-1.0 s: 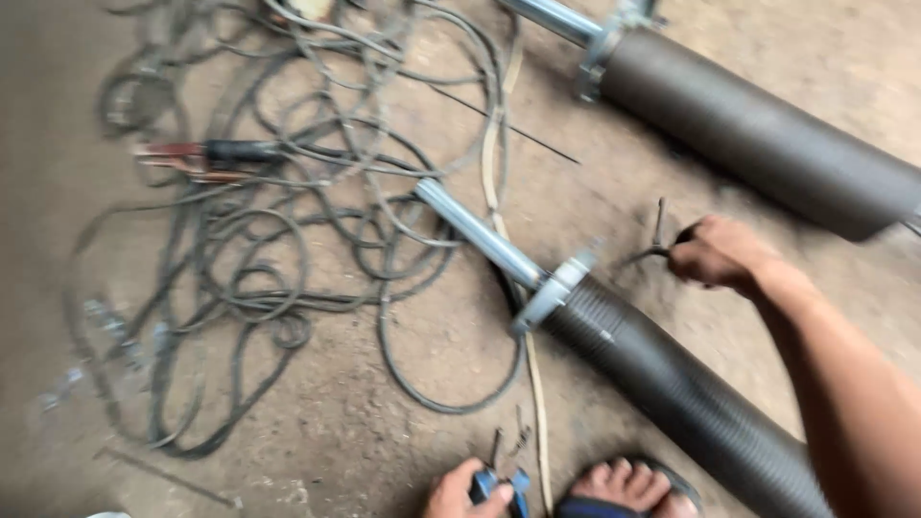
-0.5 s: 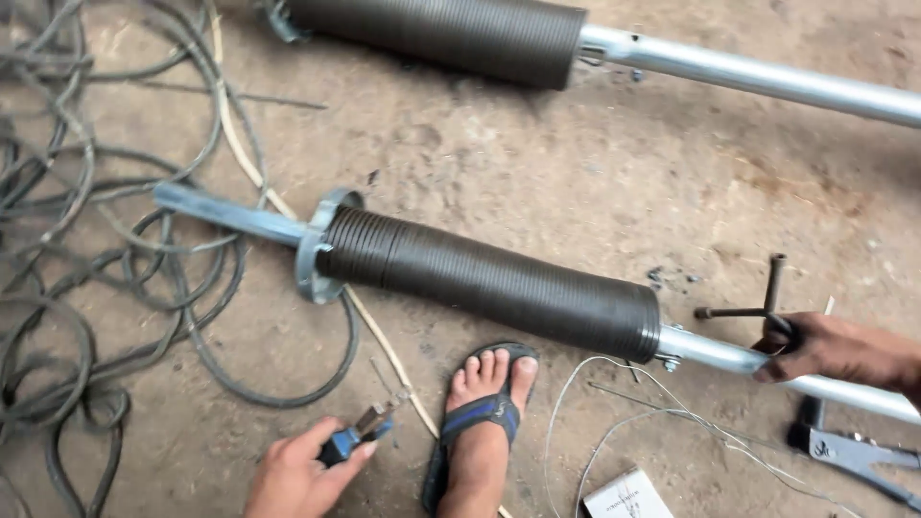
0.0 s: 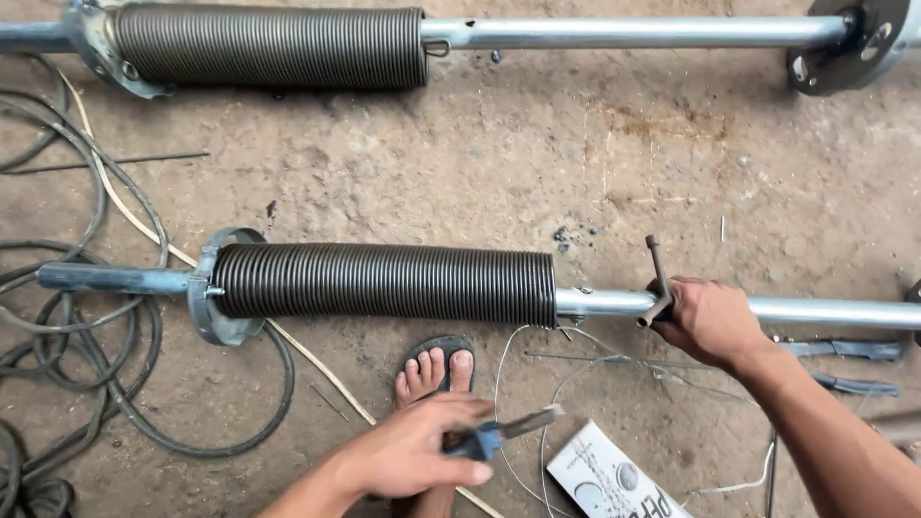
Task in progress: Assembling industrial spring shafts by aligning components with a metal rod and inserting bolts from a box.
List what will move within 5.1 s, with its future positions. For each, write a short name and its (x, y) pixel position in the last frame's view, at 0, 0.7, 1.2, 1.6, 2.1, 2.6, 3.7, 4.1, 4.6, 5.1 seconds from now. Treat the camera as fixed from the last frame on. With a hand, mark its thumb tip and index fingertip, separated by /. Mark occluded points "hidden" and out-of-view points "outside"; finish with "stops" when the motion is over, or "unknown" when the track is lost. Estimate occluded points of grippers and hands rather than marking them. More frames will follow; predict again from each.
blue-handled pliers: (497, 433) (561, 398) (570, 390) (571, 394) (565, 407) (559, 392) (560, 402) (562, 401) (574, 401) (581, 393)
Y-shaped socket wrench: (663, 294) (660, 315) (661, 317) (665, 316) (660, 316) (736, 309) (701, 275) (620, 226) (618, 225) (626, 226)
left hand: (485, 477)/(487, 462) (554, 387)/(540, 409) (567, 370)/(602, 392) (572, 396)/(604, 407) (570, 430)/(582, 433) (540, 454)/(535, 427) (530, 442)/(535, 440) (529, 445)/(539, 438) (563, 454)/(603, 424) (562, 424)/(570, 414)
right hand: (652, 325)/(662, 303) (649, 327)/(655, 304) (655, 323)/(661, 315) (655, 329)/(659, 308) (639, 338)/(645, 297) (696, 307)/(696, 283) (691, 282)/(692, 292) (611, 229)/(622, 246) (606, 231)/(625, 243) (613, 228)/(624, 241)

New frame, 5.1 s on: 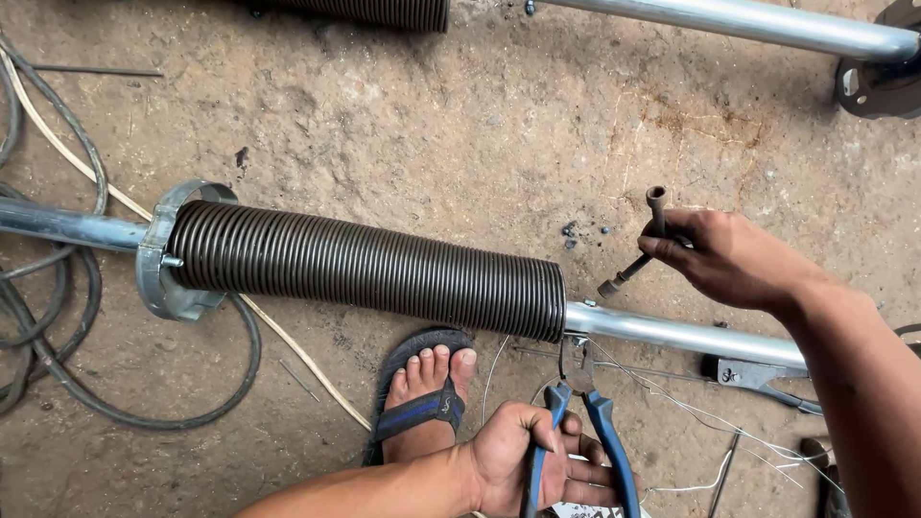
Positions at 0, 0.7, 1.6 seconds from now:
blue-handled pliers: (577, 414) (592, 385) (590, 418)
Y-shaped socket wrench: (655, 242) (652, 244) (624, 229)
left hand: (553, 446)/(562, 435) (583, 381)/(600, 395) (463, 386)/(432, 371)
right hand: (642, 244)/(647, 256) (638, 245)/(645, 252) (620, 219)/(599, 244)

